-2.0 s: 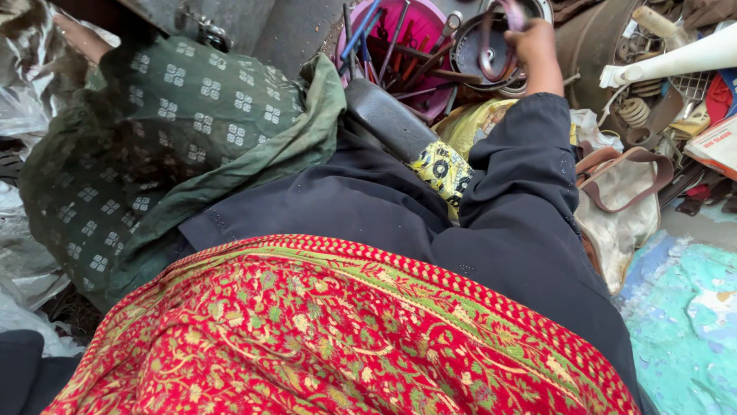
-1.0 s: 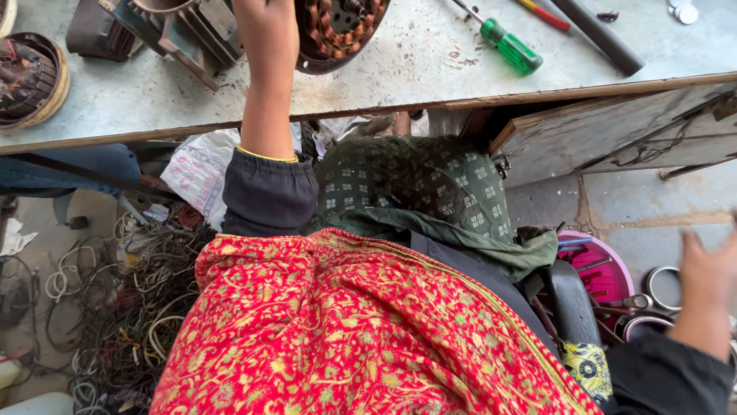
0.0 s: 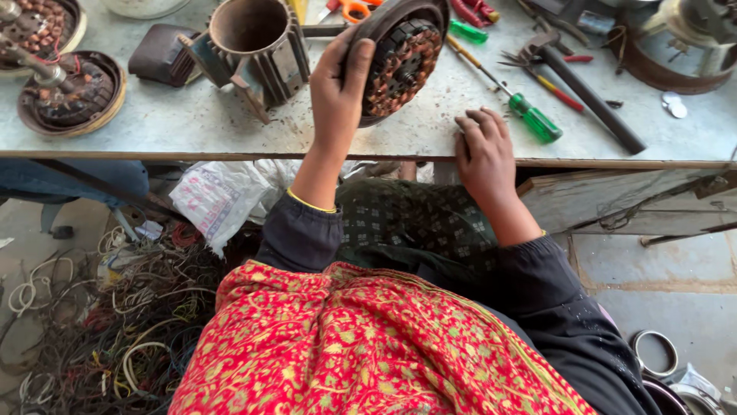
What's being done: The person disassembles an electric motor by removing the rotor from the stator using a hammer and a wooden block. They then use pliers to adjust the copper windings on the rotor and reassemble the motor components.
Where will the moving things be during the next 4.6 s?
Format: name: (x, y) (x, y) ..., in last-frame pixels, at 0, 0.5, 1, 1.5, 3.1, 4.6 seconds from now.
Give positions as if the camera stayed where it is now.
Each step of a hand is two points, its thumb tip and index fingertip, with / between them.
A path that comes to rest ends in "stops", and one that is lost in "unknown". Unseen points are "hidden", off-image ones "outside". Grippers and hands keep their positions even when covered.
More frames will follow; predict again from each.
fan motor with copper windings: (397, 60) (393, 62) (370, 92) (371, 96) (399, 79) (389, 99)
red and yellow needle-nose pliers: (541, 81) (541, 81) (541, 81) (541, 81) hidden (404, 178)
left hand: (368, 52)/(364, 24) (355, 60)/(351, 36) (306, 92)/(314, 76) (326, 86)/(313, 65) (378, 35)/(373, 17) (350, 59)/(340, 79)
right hand: (460, 136)/(460, 119) (464, 132)/(465, 123) (469, 132)/(468, 123) (474, 134)/(477, 124) unknown

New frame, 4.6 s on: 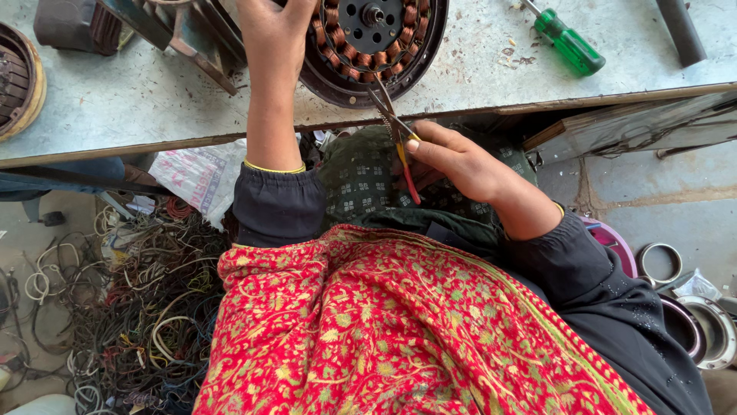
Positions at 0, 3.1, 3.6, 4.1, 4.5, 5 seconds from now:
fan motor with copper windings: (371, 29) hidden hidden (385, 78) (377, 34) (378, 12)
red and yellow needle-nose pliers: (397, 129) (426, 143) (432, 138) (419, 165) (573, 33) outside
right hand: (413, 143)/(399, 145) (438, 179)/(429, 143) (437, 164)/(437, 122) (428, 197)/(422, 153) (569, 69)/(601, 11) (528, 17)/outside

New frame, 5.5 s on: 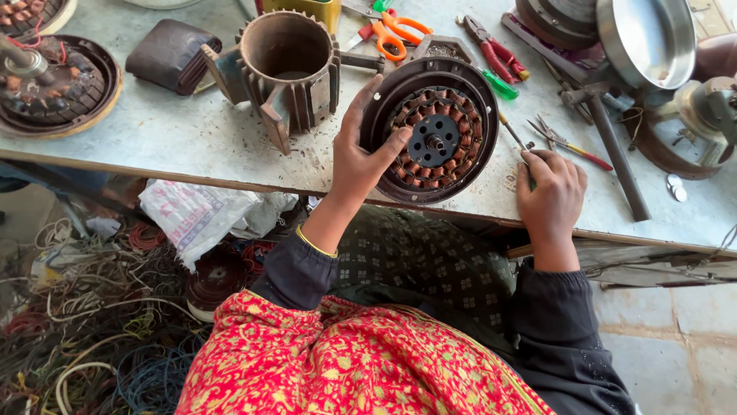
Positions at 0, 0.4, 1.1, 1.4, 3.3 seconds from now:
fan motor with copper windings: (431, 133) (434, 135) (448, 146) (448, 143) (441, 164)
left hand: (408, 134)/(378, 81) (416, 147)/(388, 87) (435, 164)/(406, 96) (425, 158)/(397, 100) (422, 157)/(405, 104)
right hand: (521, 165)/(524, 154) (521, 164)/(523, 154) (526, 159)/(532, 151) (486, 76)/(492, 62) (548, 208)/(524, 194)

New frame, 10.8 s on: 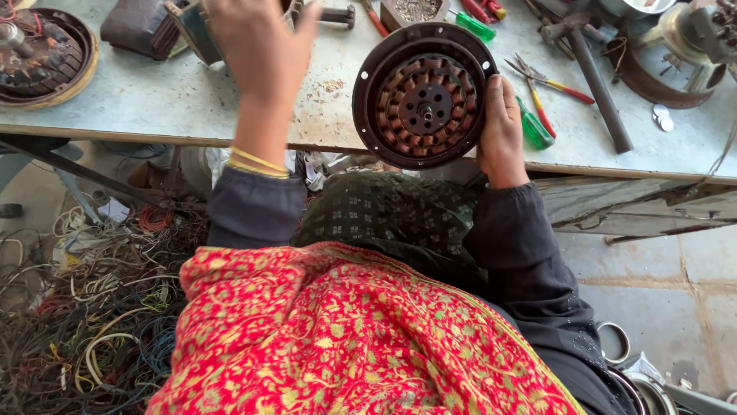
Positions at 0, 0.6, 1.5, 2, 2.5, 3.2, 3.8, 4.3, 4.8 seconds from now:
fan motor with copper windings: (424, 98) (492, 63) (339, 31) (362, 47) (373, 48) (383, 49) (372, 51) stops
finned cylindrical motor housing: (207, 25) (324, 77) (373, 118) stops
dark-handled hammer: (594, 83) (594, 83) (594, 83) (594, 83) (594, 83) (594, 83) (589, 69) (661, 34) (595, 26)
green-handled screwdriver: (533, 127) (533, 127) (533, 127) (533, 127) (533, 127) (541, 113) (525, 136) stops
left hand: (322, 7)/outside (339, 106)/(326, 95) (380, 106)/(270, 25) (376, 102)/(337, 51) (371, 128)/(293, 32) (377, 101)/(304, 3) (382, 98)/(325, 12) (384, 115)/(324, 12) (388, 115)/(328, 15)
right hand: (500, 80)/(482, 70) (581, 65)/(557, 56) (366, 65)/(386, 35) (403, 95)/(411, 46) (439, 40)/(442, 7) (515, 110)/(537, 96) (599, 110)/(615, 103) (621, 86)/(647, 55) (581, 9)/outside

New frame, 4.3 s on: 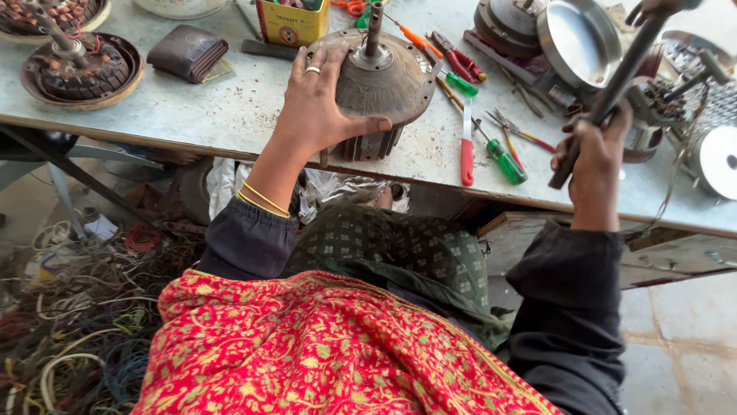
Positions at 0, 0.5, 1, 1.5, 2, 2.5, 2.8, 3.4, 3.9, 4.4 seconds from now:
fan motor with copper windings: (374, 78) (376, 82) (377, 79) (376, 83) (376, 81) (372, 83) (377, 81) (377, 81) (383, 78) (393, 77)
dark-handled hammer: (610, 92) (554, 68) (491, 79) (441, 63) (438, 39) (462, 52) hidden hidden hidden (547, 82)
left hand: (384, 132)/(340, 47) (388, 133)/(343, 49) (392, 131)/(345, 48) (392, 130)/(346, 50) (393, 128)/(348, 49) (389, 128)/(345, 50) (391, 128)/(338, 44) (387, 127)/(325, 37) (389, 122)/(328, 34) (376, 136)/(346, 42)
right hand: (581, 130)/(601, 108) (543, 54)/(545, 35) (477, 54)/(466, 43) (441, 81)/(439, 45) (461, 65)/(464, 34) (458, 65)/(460, 41) (453, 71)/(456, 50) (451, 68)/(454, 56) (445, 67)/(450, 61) (543, 96)/(557, 70)

